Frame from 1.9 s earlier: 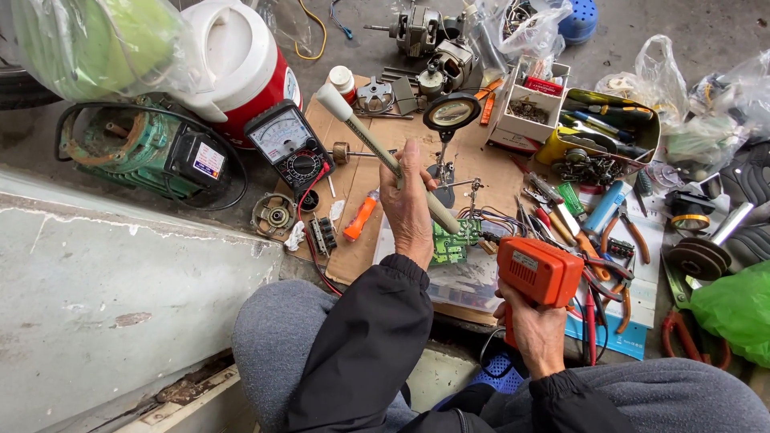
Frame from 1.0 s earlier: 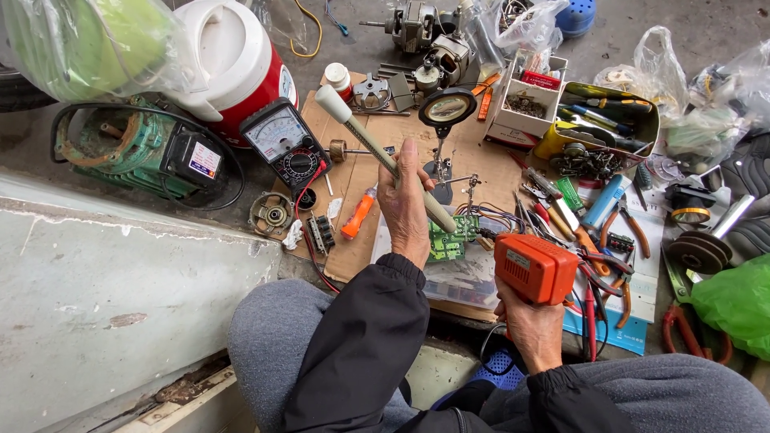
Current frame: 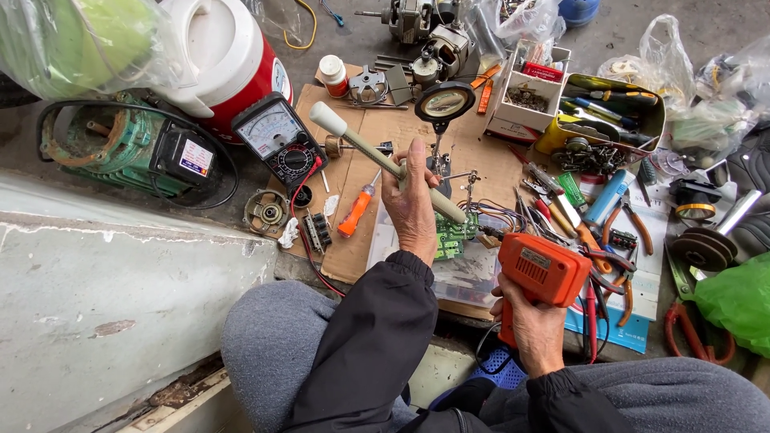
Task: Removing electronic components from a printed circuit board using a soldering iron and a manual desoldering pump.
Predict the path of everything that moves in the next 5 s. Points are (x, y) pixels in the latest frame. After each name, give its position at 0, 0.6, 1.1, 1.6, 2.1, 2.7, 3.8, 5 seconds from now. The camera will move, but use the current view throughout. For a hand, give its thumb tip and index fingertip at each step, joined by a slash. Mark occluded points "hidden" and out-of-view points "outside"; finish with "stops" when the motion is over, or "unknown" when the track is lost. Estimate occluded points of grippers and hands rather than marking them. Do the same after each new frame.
gray-green desoldering pump with white cap: (393, 167) (393, 169) (392, 168) (392, 169) (399, 167) (405, 160) (408, 147) (454, 330)
orange soldering gun: (541, 271) (540, 269) (542, 271) (540, 270) (541, 272) (539, 270) (563, 276) (617, 283)
left hand: (414, 147)/(417, 158) (413, 149)/(418, 162) (411, 148)/(415, 159) (411, 148)/(415, 159) (418, 146)/(422, 157) (428, 142)/(428, 153) (448, 140)/(432, 140) (431, 316)/(431, 317)
right hand: (504, 282)/(510, 273) (504, 282)/(509, 272) (505, 283)/(510, 272) (504, 282)/(508, 273) (503, 283)/(508, 275) (503, 281)/(508, 272) (520, 286)/(531, 269) (564, 288)/(576, 272)

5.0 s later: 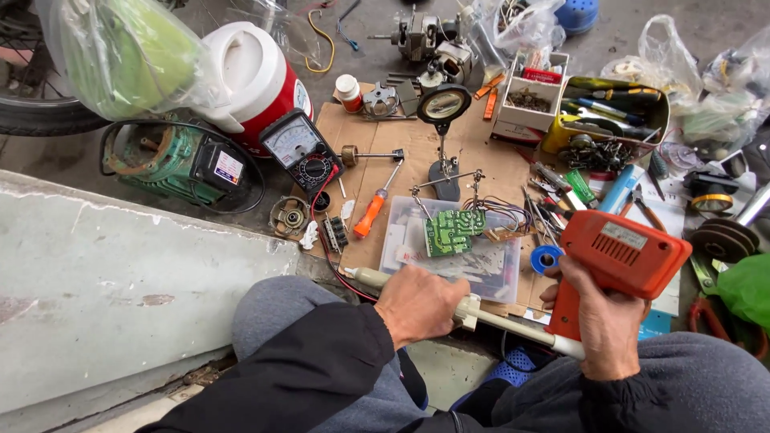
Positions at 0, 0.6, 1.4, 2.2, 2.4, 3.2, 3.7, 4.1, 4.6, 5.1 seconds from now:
gray-green desoldering pump with white cap: (463, 310) (480, 308) (415, 215) (335, 153) (325, 154) (340, 159) stops
orange soldering gun: (618, 256) (581, 240) (620, 269) (535, 278) (510, 294) (535, 275) (535, 273) (534, 270) (543, 266) (544, 265)
left hand: (441, 298)/(441, 298) (470, 299)/(468, 299) (438, 231)/(409, 217) (350, 140)/(359, 135) (344, 138)/(351, 135) (361, 144)/(366, 141) (363, 143)/(367, 142) (366, 145)/(372, 143) stops
right hand: (566, 263)/(579, 249) (533, 251)/(541, 238) (568, 274)/(585, 250) (499, 292)/(510, 274) (480, 310)/(495, 278) (497, 288)/(533, 253) (498, 284)/(533, 252) (500, 284)/(514, 267) (506, 279)/(517, 262) (505, 276)/(516, 262)

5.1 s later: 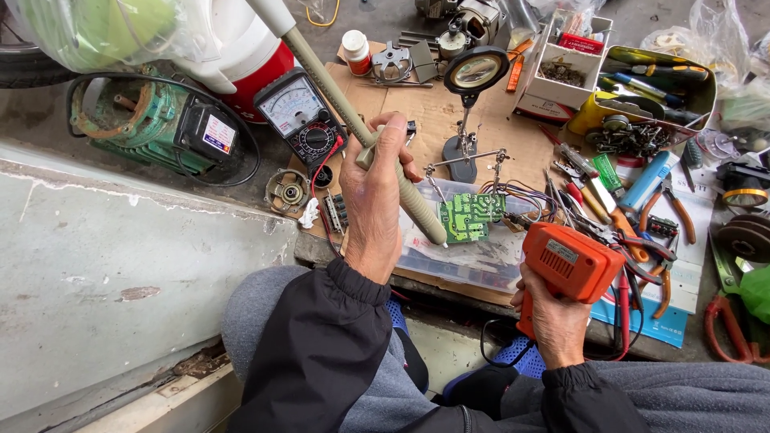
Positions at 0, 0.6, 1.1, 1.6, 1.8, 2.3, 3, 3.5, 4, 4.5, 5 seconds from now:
gray-green desoldering pump with white cap: (367, 141) (369, 140) (410, 150) (421, 149) (424, 150) (429, 148) (446, 122) (444, 126) (445, 129) (446, 131) (413, 126)
orange soldering gun: (570, 263) (572, 263) (571, 265) (574, 264) (574, 265) (574, 266) (576, 264) (575, 265) (576, 265) (576, 264) (590, 269)
left hand: (398, 127)/(399, 124) (399, 128)/(401, 124) (441, 131)/(435, 127) (451, 130)/(446, 127) (452, 130)/(447, 128) (457, 128)/(453, 130) (475, 106)/(467, 114) (475, 107)/(467, 114) (475, 111)/(467, 118) (477, 115)/(468, 124) (447, 105)/(436, 111)
right hand: (526, 273)/(538, 257) (528, 271)/(539, 257) (529, 272)/(538, 262) (533, 272)/(537, 267) (531, 272)/(534, 268) (532, 274)/(536, 269) (533, 272)/(536, 269) (533, 272)/(535, 269) (532, 272)/(535, 270) (533, 271)/(536, 268) (542, 276)/(551, 259)

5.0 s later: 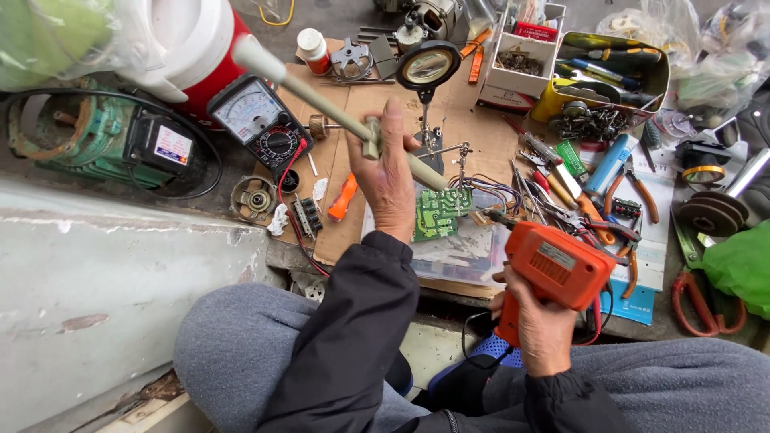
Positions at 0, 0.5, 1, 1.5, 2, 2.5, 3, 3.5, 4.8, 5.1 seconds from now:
gray-green desoldering pump with white cap: (367, 135) (422, 238) (417, 274) (454, 279) (482, 280) (436, 177) (303, 65) (307, 74) (296, 60) (327, 100)
orange soldering gun: (557, 266) (724, 244) (629, 219) (573, 230) (584, 223) (677, 131) (608, 51) (588, 54) (619, 44) (708, 119)
left hand: (398, 112)/(390, 117) (399, 240)/(421, 211) (391, 261)/(406, 258) (472, 264)/(469, 256) (484, 273)/(481, 274) (419, 186)/(426, 165) (331, 70)/(330, 60) (326, 64)/(336, 62) (315, 42)/(325, 55) (355, 92)/(359, 94)
right hand: (511, 276)/(520, 258) (651, 250)/(674, 224) (564, 242)/(562, 222) (522, 254)/(536, 229) (534, 248)/(537, 226) (604, 139)/(609, 146) (571, 82)/(573, 88) (554, 87)/(549, 103) (577, 73)/(585, 82) (625, 149)/(689, 98)

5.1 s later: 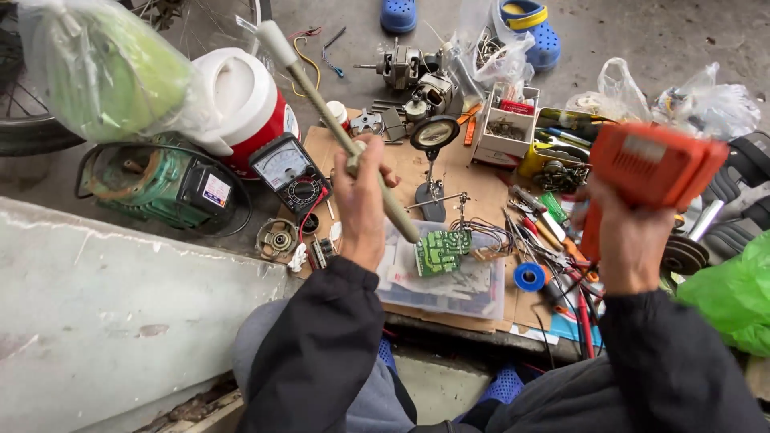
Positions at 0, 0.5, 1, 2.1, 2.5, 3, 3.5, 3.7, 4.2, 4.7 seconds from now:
gray-green desoldering pump with white cap: (353, 149) (387, 185) (382, 192) (379, 194) (386, 194) (389, 193) (391, 190) (392, 190) (395, 189) (399, 188)
orange soldering gun: (652, 166) (535, 311) (527, 299) (522, 293) stops
left hand: (376, 143)/(377, 145) (391, 179)/(410, 179) (393, 177)/(404, 189) (390, 178)/(405, 188) (399, 176)/(410, 190) (404, 175)/(414, 189) (403, 174)/(415, 191) (403, 175)/(415, 191) (408, 174)/(421, 184) (412, 172)/(423, 188)
right hand: (593, 190)/(636, 150) (500, 324)/(511, 308) (494, 314)/(509, 289) (491, 308)/(503, 289) (489, 299)/(492, 310) (492, 297)/(495, 307) (487, 306)/(502, 285) (488, 309)/(531, 272) (488, 306)/(498, 290) (487, 306)/(495, 293)

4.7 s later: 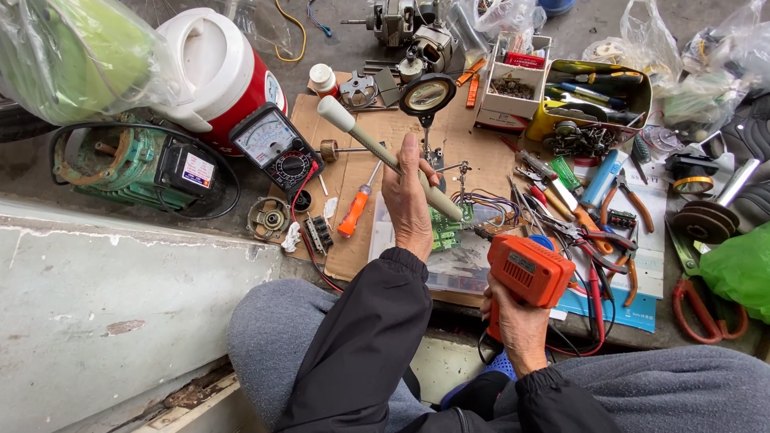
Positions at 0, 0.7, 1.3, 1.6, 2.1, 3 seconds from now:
gray-green desoldering pump with white cap: (393, 162) (410, 152) (435, 137) (437, 140) (390, 123) (360, 198)
orange soldering gun: (528, 271) (528, 271) (527, 271) (526, 272) (578, 284) (663, 283)
left hand: (406, 145)/(420, 162) (429, 137)/(432, 151) (470, 127)/(458, 142) (474, 131)/(458, 147) (430, 121)/(404, 112) (371, 209)/(355, 189)
right hand: (493, 283)/(501, 269) (492, 282)/(499, 272) (491, 283)/(498, 272) (490, 283)/(498, 272) (533, 289)/(543, 271) (654, 260)/(622, 264)

